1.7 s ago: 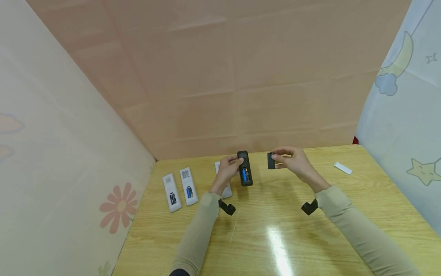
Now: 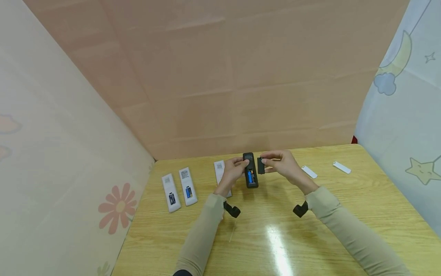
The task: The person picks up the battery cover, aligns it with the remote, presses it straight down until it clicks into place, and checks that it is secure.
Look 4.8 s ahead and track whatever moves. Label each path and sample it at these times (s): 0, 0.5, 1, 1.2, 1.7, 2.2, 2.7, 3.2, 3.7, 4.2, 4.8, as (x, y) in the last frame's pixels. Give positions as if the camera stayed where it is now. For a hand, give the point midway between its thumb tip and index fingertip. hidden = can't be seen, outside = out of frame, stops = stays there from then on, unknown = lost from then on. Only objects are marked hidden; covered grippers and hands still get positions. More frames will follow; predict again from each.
black battery cover: (260, 166) (259, 168) (256, 173) (255, 174) (254, 174) stops
right hand: (266, 159) (264, 161) (261, 165) (260, 166) (259, 168) (259, 169) stops

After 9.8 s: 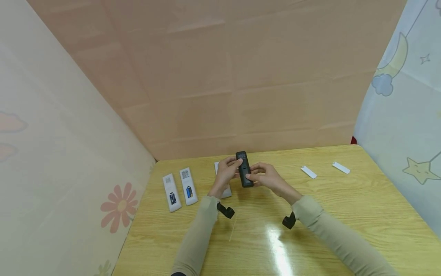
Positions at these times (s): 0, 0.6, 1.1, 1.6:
black remote control: (245, 169) (235, 171) (228, 171) (222, 170)
black battery cover: (246, 177) (237, 179) (229, 179) (223, 178)
left hand: (244, 160) (234, 162) (226, 163) (219, 163)
right hand: (252, 174) (244, 178) (236, 178) (230, 177)

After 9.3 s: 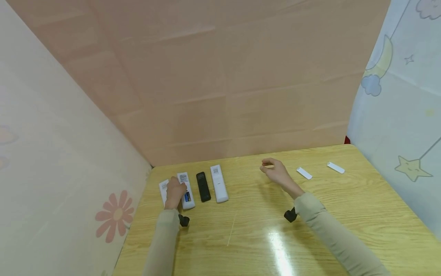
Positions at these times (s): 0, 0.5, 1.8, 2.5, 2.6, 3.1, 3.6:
left hand: (183, 187) (182, 184) (187, 182) (188, 181) stops
right hand: (265, 165) (273, 162) (291, 162) (302, 165) (304, 167) (307, 170) (308, 171)

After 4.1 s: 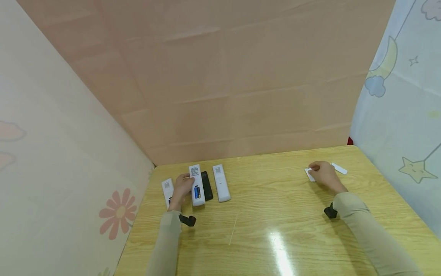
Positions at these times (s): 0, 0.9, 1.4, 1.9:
white remote control: (197, 185) (205, 183) (209, 183) (213, 182)
white battery cover: (310, 175) (312, 174) (305, 172) (298, 170)
left hand: (194, 177) (202, 175) (206, 174) (210, 173)
right hand: (314, 170) (317, 167) (311, 166) (305, 165)

